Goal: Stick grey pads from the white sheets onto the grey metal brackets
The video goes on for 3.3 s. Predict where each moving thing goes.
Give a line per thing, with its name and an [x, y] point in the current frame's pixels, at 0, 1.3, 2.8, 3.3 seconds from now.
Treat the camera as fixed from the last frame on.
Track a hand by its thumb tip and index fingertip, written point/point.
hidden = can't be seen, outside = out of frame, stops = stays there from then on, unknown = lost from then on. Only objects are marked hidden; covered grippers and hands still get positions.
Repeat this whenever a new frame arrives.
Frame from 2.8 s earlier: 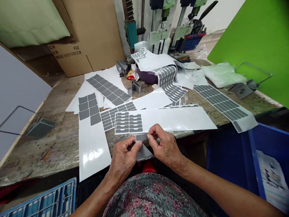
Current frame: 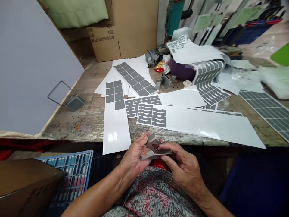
grey metal bracket: [154, 148] [105, 109] [115, 92] [113, 93]
large square grey pad: [120, 105] [120, 105] [121, 106] [106, 131]
left hand: [152, 137]/[152, 135] [100, 104]/[103, 110] [113, 92]/[112, 94] [112, 90]/[111, 90]
right hand: [163, 155]/[160, 149] [125, 104]/[124, 106] [122, 102]/[122, 102] [111, 120]/[106, 121]

